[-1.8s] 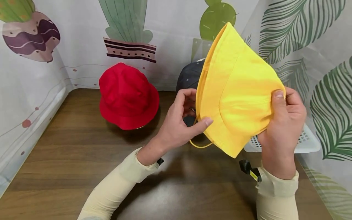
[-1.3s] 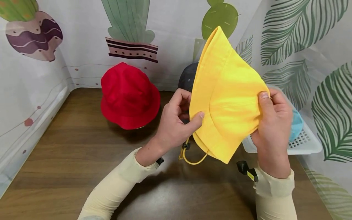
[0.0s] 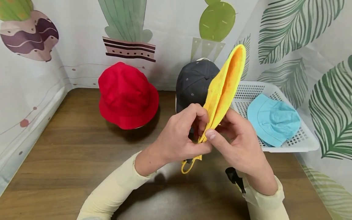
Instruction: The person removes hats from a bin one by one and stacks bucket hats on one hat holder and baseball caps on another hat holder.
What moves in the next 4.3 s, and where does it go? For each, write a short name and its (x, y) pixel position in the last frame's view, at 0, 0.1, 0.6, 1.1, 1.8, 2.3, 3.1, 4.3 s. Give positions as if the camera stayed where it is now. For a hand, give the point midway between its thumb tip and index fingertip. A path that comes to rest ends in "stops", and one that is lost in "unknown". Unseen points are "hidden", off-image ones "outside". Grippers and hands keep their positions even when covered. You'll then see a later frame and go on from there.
yellow bucket hat: (222, 95) (219, 95) (215, 97) (217, 95) (217, 94) (203, 98) (196, 90) (196, 80)
left hand: (205, 130) (206, 133) (201, 130) (189, 121) (155, 100) (135, 88) (127, 78) (122, 97)
right hand: (202, 124) (203, 125) (204, 124) (216, 118) (250, 104) (262, 99) (255, 94) (249, 90)

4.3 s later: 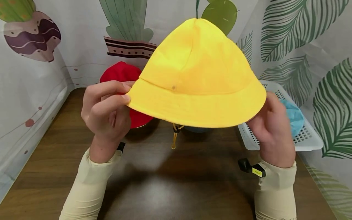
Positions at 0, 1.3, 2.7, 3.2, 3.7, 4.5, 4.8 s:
yellow bucket hat: (197, 78) (210, 85) (161, 76) (146, 73) (138, 77) (130, 81) (129, 85)
left hand: (123, 96) (149, 98) (113, 67) (100, 65) (98, 70) (95, 78) (96, 81)
right hand: (250, 88) (249, 82) (200, 83) (184, 82) (170, 85) (158, 90) (156, 94)

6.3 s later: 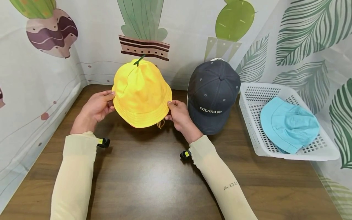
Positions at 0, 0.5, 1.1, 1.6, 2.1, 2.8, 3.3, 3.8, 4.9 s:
left hand: (114, 92) (114, 92) (111, 88) (105, 79) (103, 74) (107, 71) (118, 73) (129, 78) (182, 114)
right hand: (164, 103) (164, 103) (166, 100) (169, 93) (170, 89) (173, 85) (181, 82) (202, 77) (262, 73)

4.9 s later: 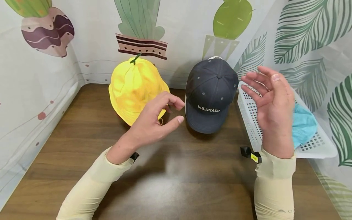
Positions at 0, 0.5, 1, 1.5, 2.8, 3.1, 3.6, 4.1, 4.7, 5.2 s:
light blue bucket hat: (300, 125) (300, 125) (300, 125) (300, 125) (300, 125) (300, 125) (284, 118) (282, 116) stops
left hand: (179, 113) (200, 122) (213, 129) (221, 133) (257, 149) stops
right hand: (260, 71) (293, 71) (302, 74) (311, 79) (303, 102) (304, 106) (301, 111) (297, 110) unknown

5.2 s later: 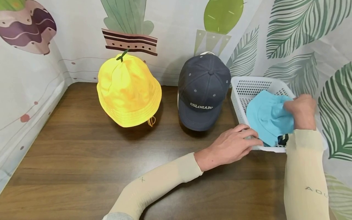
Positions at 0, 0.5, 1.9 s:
light blue bucket hat: (273, 117) (277, 113) (287, 95)
right hand: (287, 108) (289, 98) (307, 81)

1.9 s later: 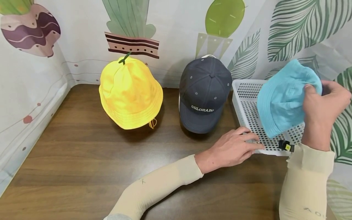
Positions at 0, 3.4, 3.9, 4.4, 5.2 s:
light blue bucket hat: (288, 98) (269, 93) (251, 91) (231, 94) (219, 95)
left hand: (253, 148) (211, 118) (202, 104) (195, 100) (188, 98)

